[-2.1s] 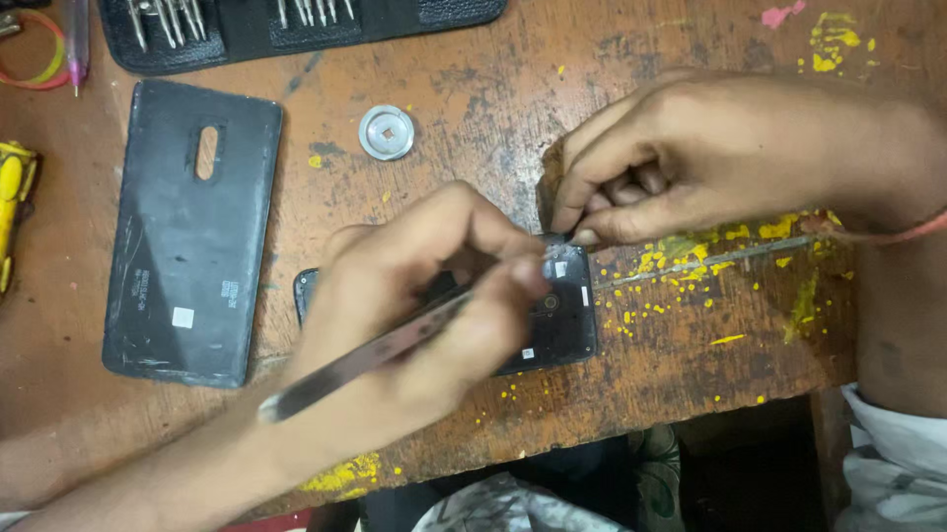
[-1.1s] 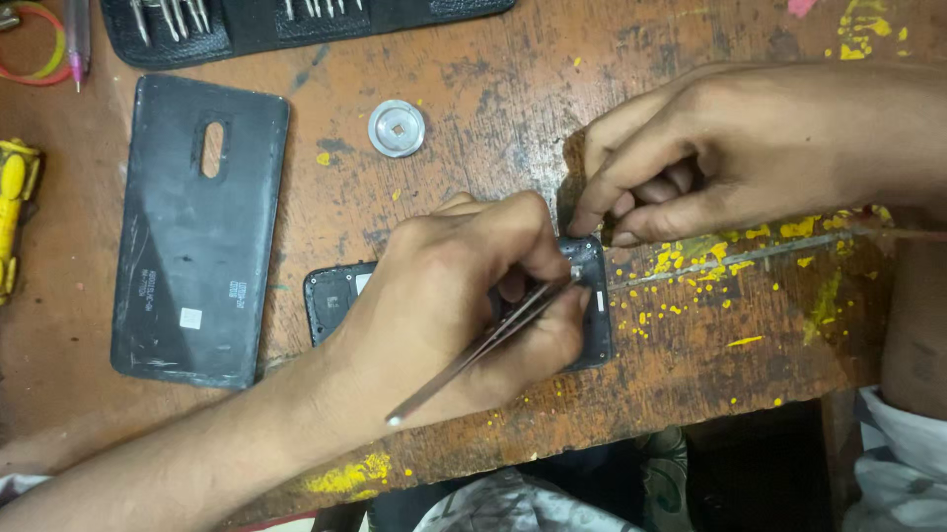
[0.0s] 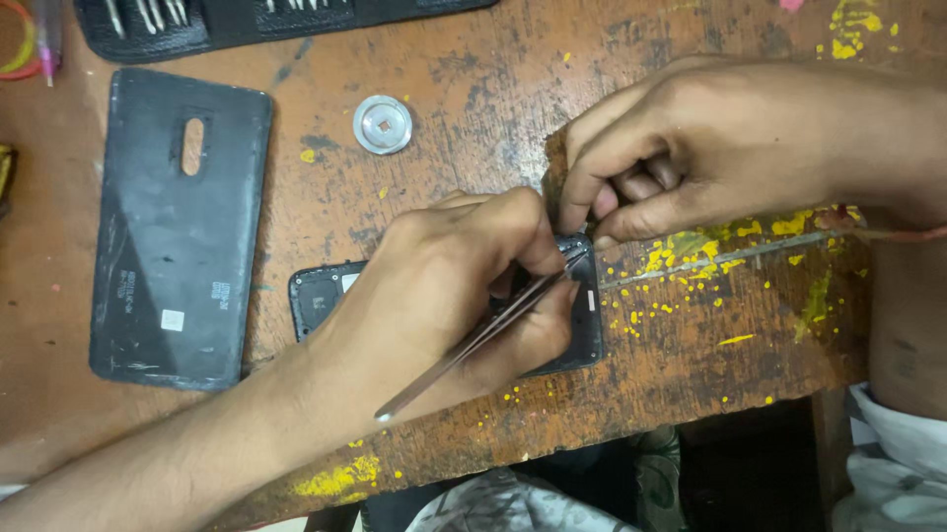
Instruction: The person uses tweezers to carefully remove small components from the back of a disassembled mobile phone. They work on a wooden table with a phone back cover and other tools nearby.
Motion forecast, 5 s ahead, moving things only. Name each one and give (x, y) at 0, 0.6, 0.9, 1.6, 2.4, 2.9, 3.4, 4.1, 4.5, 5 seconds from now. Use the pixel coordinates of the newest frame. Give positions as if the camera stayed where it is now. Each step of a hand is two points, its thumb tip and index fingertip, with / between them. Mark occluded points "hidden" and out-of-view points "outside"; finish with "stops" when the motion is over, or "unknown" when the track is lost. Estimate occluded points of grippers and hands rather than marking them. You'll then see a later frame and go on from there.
metal tweezers: (481, 335) (471, 319) (471, 294) (470, 304) (476, 310) (475, 301) (475, 309) stops
left hand: (560, 301)/(532, 281) (559, 306)/(533, 292) (556, 292)/(535, 282) (560, 294)/(532, 282) (561, 304)/(540, 289) (573, 294)/(542, 288) (564, 305)/(537, 290) (567, 304)/(546, 293) stops

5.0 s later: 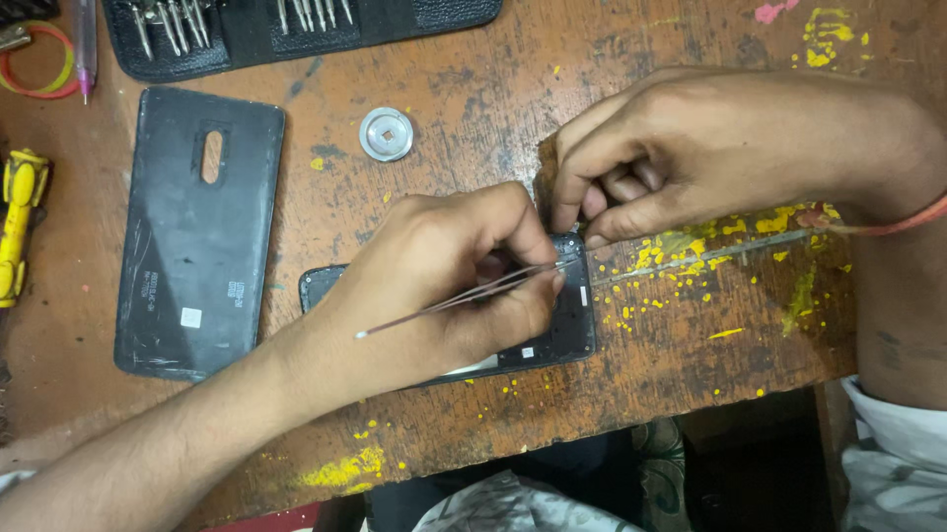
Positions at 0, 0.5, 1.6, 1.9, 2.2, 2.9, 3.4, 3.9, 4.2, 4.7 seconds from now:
metal tweezers: (471, 296) (470, 294) (381, 267) (424, 334) (443, 326) (430, 378) (491, 342) stops
left hand: (558, 292)/(538, 282) (547, 290)/(534, 280) (505, 245)/(492, 237) (495, 287)/(469, 269) (496, 287)/(489, 263) (511, 325)/(498, 313) (566, 312)/(536, 297) (560, 306)/(535, 288) (566, 313)/(536, 299) (559, 317)/(543, 302)
right hand: (598, 244)/(579, 235) (599, 249)/(587, 238) (592, 231)/(585, 223) (578, 250)/(574, 212) (592, 261)/(596, 216) (581, 214)/(567, 200) (606, 268)/(558, 233) (602, 259)/(561, 237) (601, 262)/(561, 235) (593, 261)/(560, 228)

